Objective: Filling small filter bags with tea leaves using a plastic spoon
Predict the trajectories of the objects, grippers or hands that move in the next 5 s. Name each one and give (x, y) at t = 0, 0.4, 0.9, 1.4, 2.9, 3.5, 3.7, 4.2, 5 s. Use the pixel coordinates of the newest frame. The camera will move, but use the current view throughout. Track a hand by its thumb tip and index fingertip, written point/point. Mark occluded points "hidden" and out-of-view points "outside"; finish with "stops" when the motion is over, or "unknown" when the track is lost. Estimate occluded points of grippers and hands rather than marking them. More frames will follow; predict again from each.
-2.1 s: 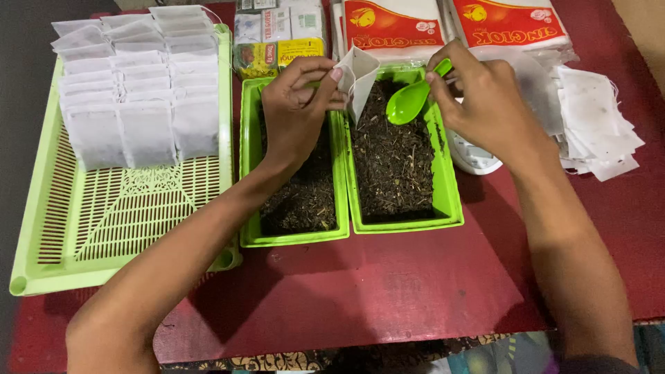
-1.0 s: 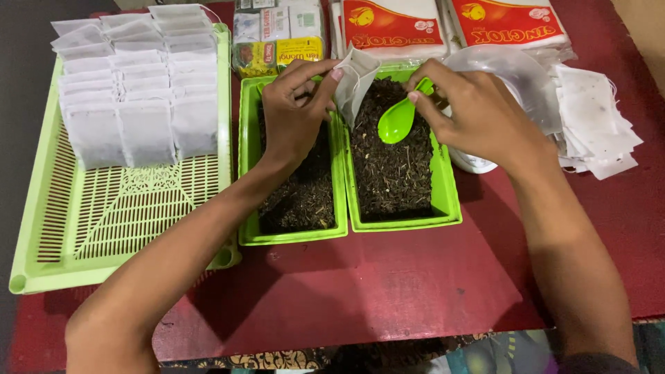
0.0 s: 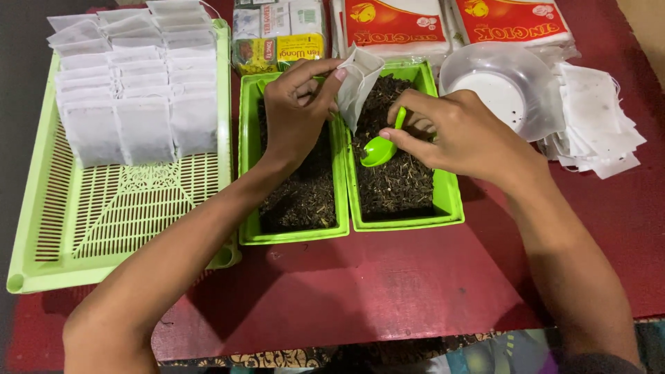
green plastic spoon: (389, 140) (395, 127) (466, 64) (450, 55) (447, 100) (428, 81) (432, 89) (425, 81) (423, 76)
white filter bag: (357, 85) (357, 82) (368, 84) (371, 107) (364, 88) stops
left hand: (341, 73)/(344, 63) (343, 76)/(343, 63) (353, 84)/(349, 66) (362, 89)/(359, 80) (350, 79)/(349, 77) (347, 78)/(348, 77) (348, 80)/(349, 77) (348, 80)/(349, 76) (347, 77)/(349, 67)
right hand: (386, 137)/(392, 123) (398, 121)/(398, 111) (494, 31)/(496, 32) (463, 52)/(482, 31) (449, 91)/(458, 69) (433, 90)/(431, 76) (432, 93)/(430, 78) (430, 87)/(432, 69) (432, 71)/(436, 64)

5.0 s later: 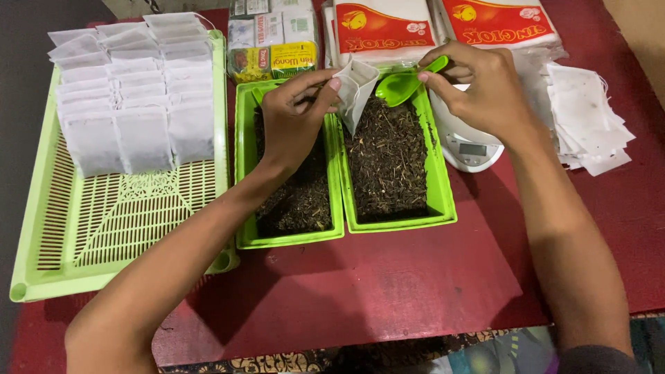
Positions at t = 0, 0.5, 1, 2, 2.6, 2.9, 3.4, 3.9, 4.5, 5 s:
green plastic spoon: (412, 81) (412, 78) (405, 70) (407, 80) (425, 59) (434, 47) (422, 74) (387, 98) (407, 63) (426, 95)
white filter bag: (354, 91) (355, 91) (354, 91) (354, 93) (356, 97) (356, 104) (353, 114) (357, 112) (355, 105) (357, 95)
left hand: (337, 83)/(340, 74) (336, 83)/(341, 74) (336, 84)/(340, 76) (337, 84)/(341, 75) (339, 86)/(339, 80) (343, 88)/(342, 83) (350, 95)/(350, 87) (357, 103)/(359, 97) (343, 89)/(341, 85) (340, 87)/(341, 75)
right hand: (421, 75)/(425, 69) (422, 65)/(426, 59) (413, 72)/(415, 61) (417, 72)/(421, 68) (438, 45)/(446, 37) (454, 28)/(466, 26) (437, 59)/(449, 38) (386, 116)/(384, 96) (426, 63)/(423, 69) (440, 77)/(433, 54)

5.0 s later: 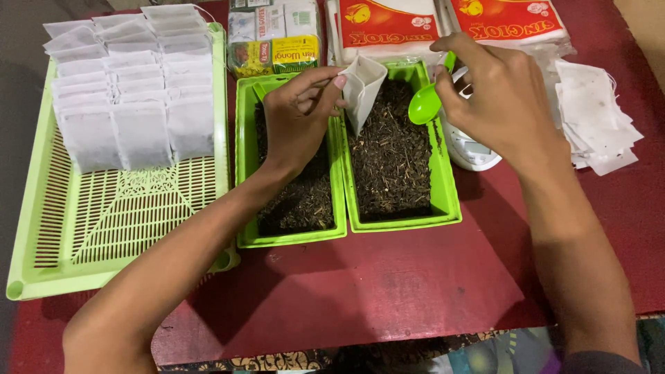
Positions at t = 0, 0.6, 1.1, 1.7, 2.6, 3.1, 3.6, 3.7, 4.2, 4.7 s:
green plastic spoon: (432, 91) (426, 89) (440, 72) (448, 45) (428, 82) (423, 86) (426, 75) (426, 73) (429, 60) (429, 60)
white filter bag: (362, 91) (362, 98) (366, 103) (370, 113) (362, 98) (369, 104) (368, 118) (365, 113) (380, 101) (376, 96)
left hand: (344, 82)/(345, 70) (345, 83)/(349, 76) (354, 89)/(354, 86) (361, 95)/(360, 94) (346, 83)/(348, 72) (353, 91)/(357, 85) (362, 100)/(369, 87) (360, 97)/(365, 76) (378, 118)/(379, 87) (366, 104)/(337, 78)
right hand: (447, 73)/(440, 49) (438, 66)/(432, 49) (459, 40)/(457, 26) (482, 19)/(484, 4) (437, 66)/(433, 37) (423, 71)/(424, 24) (389, 102)/(387, 100) (389, 101)/(392, 94) (406, 79)/(407, 75) (400, 81)/(403, 79)

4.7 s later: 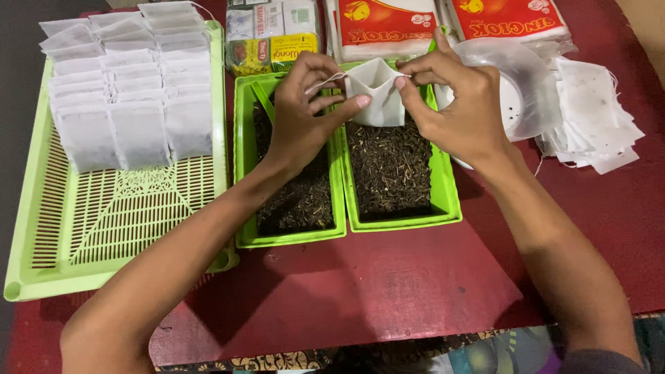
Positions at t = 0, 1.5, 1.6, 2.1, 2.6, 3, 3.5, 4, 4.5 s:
white filter bag: (375, 95) (374, 68) (373, 65) (376, 71) (366, 98) (376, 72) (374, 63) (369, 59) (378, 70)
left hand: (366, 102)/(336, 77) (369, 109)/(365, 104) (370, 104)/(366, 101) (366, 102)/(356, 75) (354, 99)/(350, 79) (354, 93)/(357, 77) (351, 88)/(357, 81) (353, 93)/(341, 80) (362, 103)/(355, 81)
right hand: (400, 79)/(403, 77) (378, 109)/(367, 91) (379, 109)/(368, 90) (384, 110)/(378, 91) (386, 112)/(374, 77) (382, 102)/(377, 86) (376, 106)/(379, 81) (376, 106)/(371, 83) (380, 112)/(381, 82)

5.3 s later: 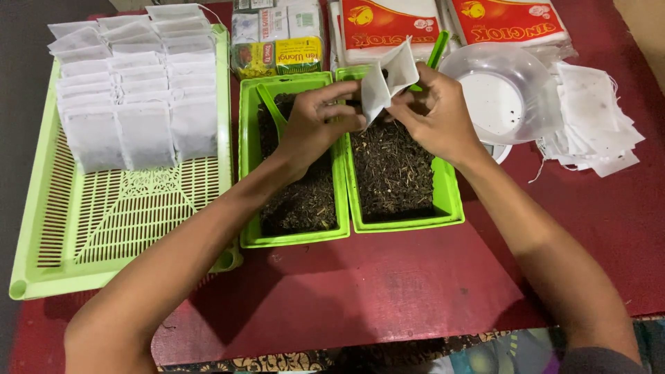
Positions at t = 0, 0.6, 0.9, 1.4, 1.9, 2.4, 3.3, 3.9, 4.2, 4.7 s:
green plastic spoon: (430, 64) (430, 64) (430, 64) (430, 64) (430, 64) (430, 64) (430, 64) (430, 64) (421, 77) (423, 78)
white filter bag: (387, 83) (373, 77) (380, 74) (377, 79) (382, 103) (374, 87) (369, 95) (354, 88) (343, 81) (348, 89)
left hand: (368, 124)/(364, 83) (364, 114)/(354, 88) (371, 112)/(363, 97) (368, 111)/(363, 97) (367, 105)/(366, 86) (355, 95)/(354, 83) (354, 91)/(353, 84) (338, 86)/(338, 75) (329, 81)/(334, 61) (336, 81)/(335, 65)
right hand: (386, 106)/(387, 84) (377, 117)/(370, 95) (380, 114)/(373, 95) (378, 119)/(371, 104) (379, 111)/(375, 102) (382, 107)/(370, 101) (369, 132)/(377, 96) (403, 77)/(411, 66) (405, 78)/outside (424, 65)/(416, 61)

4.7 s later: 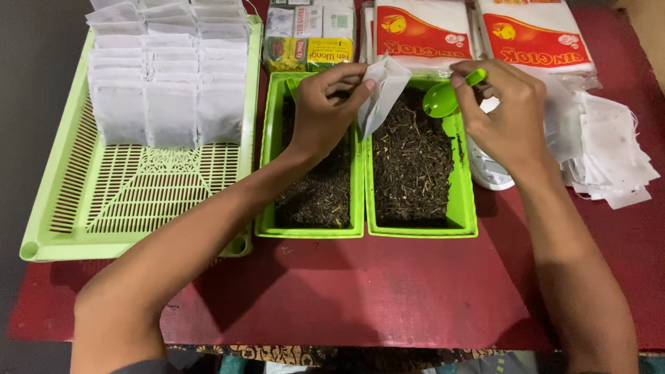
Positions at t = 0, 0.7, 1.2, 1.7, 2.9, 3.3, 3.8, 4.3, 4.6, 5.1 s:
green plastic spoon: (453, 91) (436, 96) (427, 92) (426, 89) (420, 93) (426, 93) (426, 93) (428, 90) (449, 75) (493, 56)
right hand: (459, 78)/(452, 74) (442, 87)/(443, 80) (429, 97)/(430, 85) (424, 101)/(426, 86) (424, 102)/(420, 85) (436, 88)/(435, 87) (431, 92)/(429, 90) (436, 87)/(434, 88) (466, 65)/(463, 65) (534, 29)/(524, 39)

